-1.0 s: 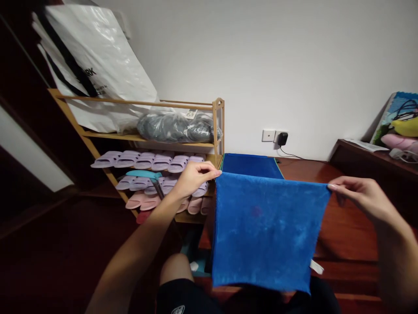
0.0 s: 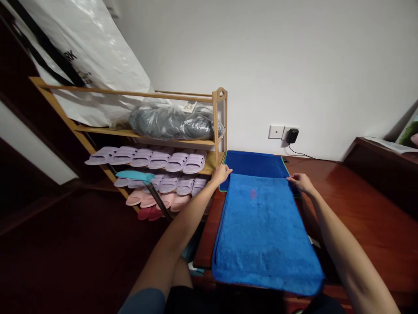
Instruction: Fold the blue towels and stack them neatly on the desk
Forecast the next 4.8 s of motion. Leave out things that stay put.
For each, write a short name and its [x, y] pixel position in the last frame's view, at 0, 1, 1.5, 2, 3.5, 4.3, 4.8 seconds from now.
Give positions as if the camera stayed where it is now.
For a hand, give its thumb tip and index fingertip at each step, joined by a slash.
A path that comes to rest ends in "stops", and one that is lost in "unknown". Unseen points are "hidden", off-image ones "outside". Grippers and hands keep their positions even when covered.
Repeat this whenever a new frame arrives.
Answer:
light blue towel with pink stain: [264, 227] [263, 230] [264, 246] [259, 276] [274, 232] [259, 220] [257, 219]
stack of dark blue and green towels: [256, 167] [257, 169] [257, 184] [259, 205] hidden [297, 209] [297, 209]
left hand: [235, 169]/[232, 173] [249, 187]/[247, 178] [248, 210]/[247, 195] [238, 235]/[241, 219] [207, 155]/[203, 150] [229, 158]/[228, 161] [231, 164]/[229, 162]
right hand: [286, 176]/[289, 181] [267, 190]/[270, 180] [271, 213]/[274, 197] [286, 249]/[282, 226] [365, 175]/[357, 168] [289, 168]/[289, 173] [279, 173]/[281, 175]

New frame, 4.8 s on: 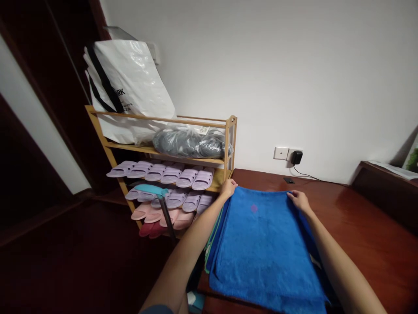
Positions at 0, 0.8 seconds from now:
left hand: [239, 182]/[237, 180] [253, 202]/[250, 193]
right hand: [286, 193]/[288, 196] [269, 207]/[272, 196]

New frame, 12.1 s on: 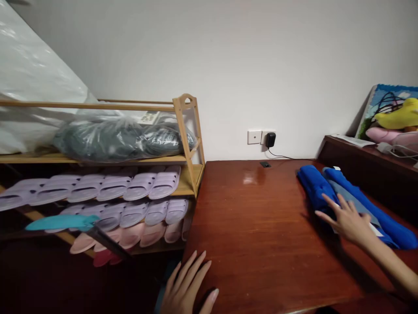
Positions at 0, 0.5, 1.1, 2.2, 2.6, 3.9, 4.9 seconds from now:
royal blue towel with white tag: [320, 194] [320, 184] [264, 242] [262, 261] [278, 263] [280, 265] [278, 262]
left hand: [210, 289]/[213, 263] [207, 287]/[211, 262] [238, 303]/[242, 268] [261, 279]/[254, 248] [261, 284]/[254, 250] [240, 258]/[237, 231] [237, 256]/[238, 230]
right hand: [320, 213]/[322, 197] [323, 189]/[323, 184] [291, 288]/[279, 252] [261, 251]/[268, 251] [298, 251]/[305, 258] [317, 226]/[311, 210] unknown

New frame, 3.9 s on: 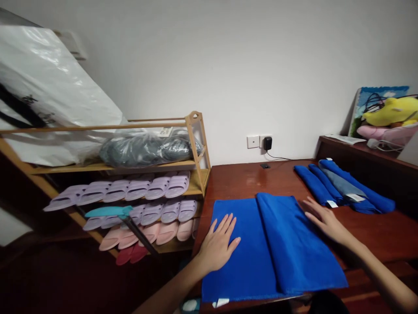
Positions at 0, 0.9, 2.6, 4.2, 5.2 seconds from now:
royal blue towel with white tag: [273, 244] [270, 239] [284, 243] [282, 233] [281, 233]
left hand: [240, 238]/[238, 219] [238, 237]/[238, 218] [215, 244]/[220, 222] [219, 223]/[216, 209] [200, 284]/[207, 254]

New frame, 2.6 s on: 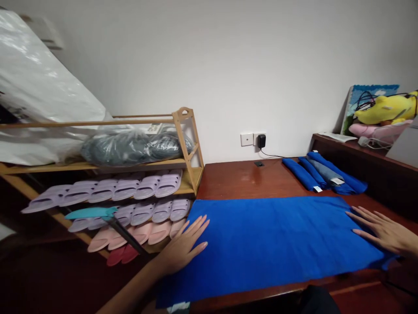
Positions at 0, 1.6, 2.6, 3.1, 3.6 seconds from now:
royal blue towel with white tag: [274, 242] [273, 233] [271, 234] [270, 237] [274, 236]
left hand: [205, 246]/[210, 224] [210, 224]/[207, 210] [187, 288]/[195, 258] [190, 307]/[197, 268] [198, 231]/[202, 215]
right hand: [357, 231]/[348, 213] [309, 197]/[308, 188] unknown

